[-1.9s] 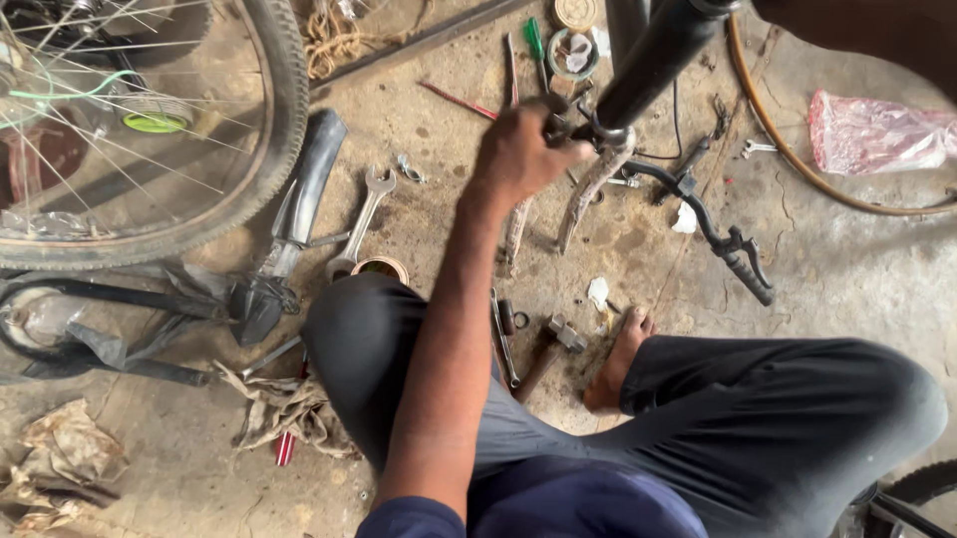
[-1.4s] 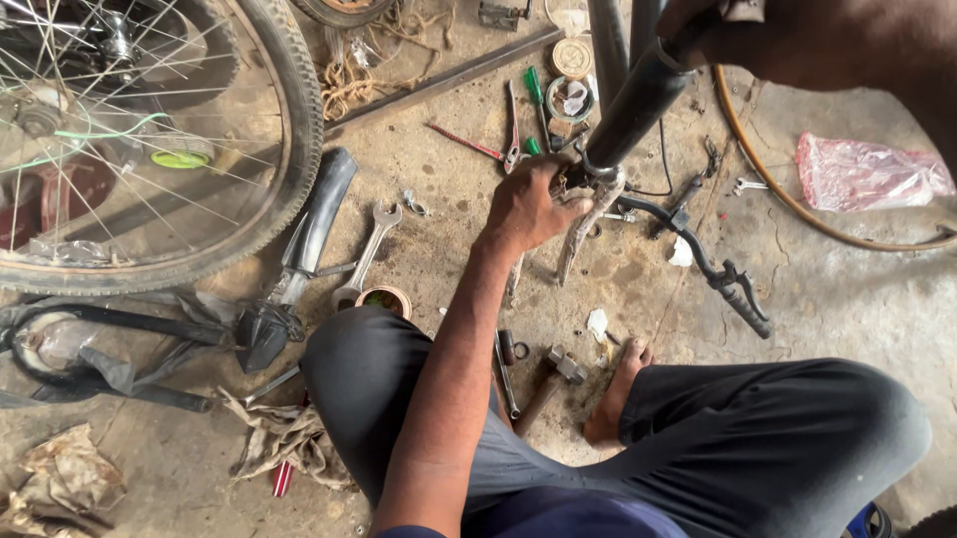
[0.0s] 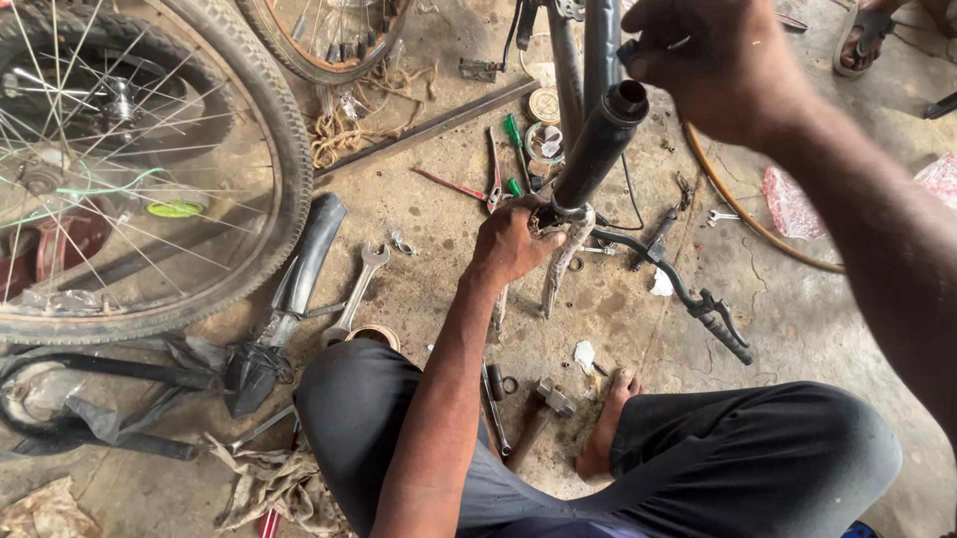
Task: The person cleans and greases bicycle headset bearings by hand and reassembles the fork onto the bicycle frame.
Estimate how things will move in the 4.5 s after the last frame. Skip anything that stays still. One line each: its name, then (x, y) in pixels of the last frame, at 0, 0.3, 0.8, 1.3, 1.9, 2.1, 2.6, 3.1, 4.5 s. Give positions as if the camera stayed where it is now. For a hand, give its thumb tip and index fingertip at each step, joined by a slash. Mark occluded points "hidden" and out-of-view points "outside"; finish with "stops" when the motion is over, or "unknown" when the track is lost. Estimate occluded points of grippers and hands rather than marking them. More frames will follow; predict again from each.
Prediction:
threaded metal headset cup: (631, 54) (637, 97) (637, 99) (640, 95) (636, 97) (636, 95) (634, 98) (635, 94) hidden
right hand: (634, 67)/(631, 44) (656, 100)/(639, 85) (654, 101)/(630, 77) (634, 95)/(629, 72) (641, 105)/(611, 81) (633, 97)/(637, 82) (629, 90)/(639, 87) (615, 93)/(600, 71) (598, 92)/(597, 85)

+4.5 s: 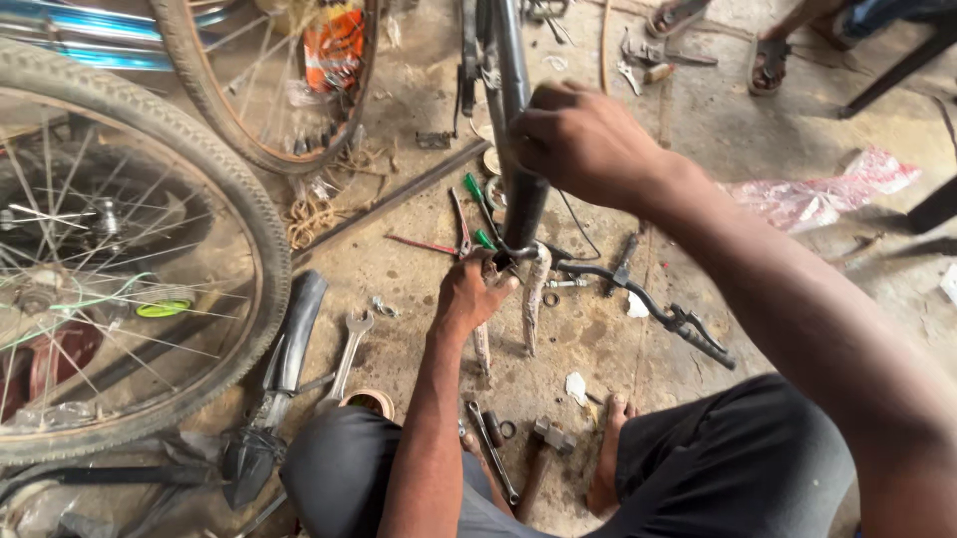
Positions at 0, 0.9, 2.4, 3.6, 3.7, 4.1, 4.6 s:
bicycle fork with worn pale legs: (523, 265) (519, 272) (519, 278) (507, 286) stops
black bicycle frame: (523, 194) (522, 204) (515, 212) stops
small round jar of dark grease: (366, 403) (366, 403) (366, 403) (366, 403) (366, 403) (340, 426) (286, 484)
left hand: (512, 282)/(497, 260) (510, 287)/(493, 264) (518, 287)/(502, 267) (336, 386)/(330, 382) (341, 378)/(336, 378) (370, 454)/(384, 423) (326, 405)/(321, 394)
right hand: (517, 148)/(516, 143) (515, 157)/(511, 142) (519, 178)/(510, 158) (651, 300)/(653, 283) (658, 302)/(660, 285) (665, 309)/(665, 288) (680, 302)/(680, 281)

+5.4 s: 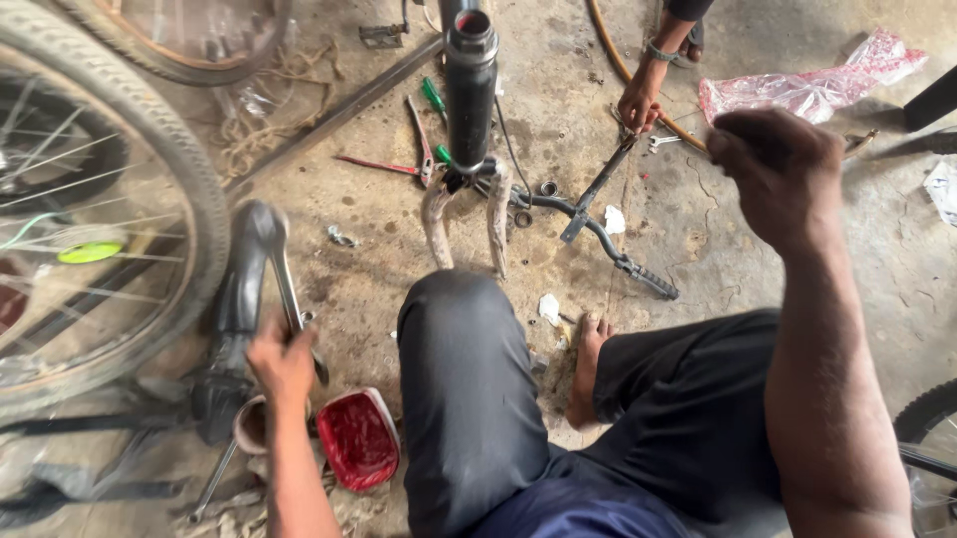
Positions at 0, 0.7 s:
large silver open-end wrench: (287, 291) (646, 90)
left hand: (314, 325)/(308, 315) (504, 192)/(483, 198)
right hand: (711, 138)/(713, 127) (645, 123)/(641, 110)

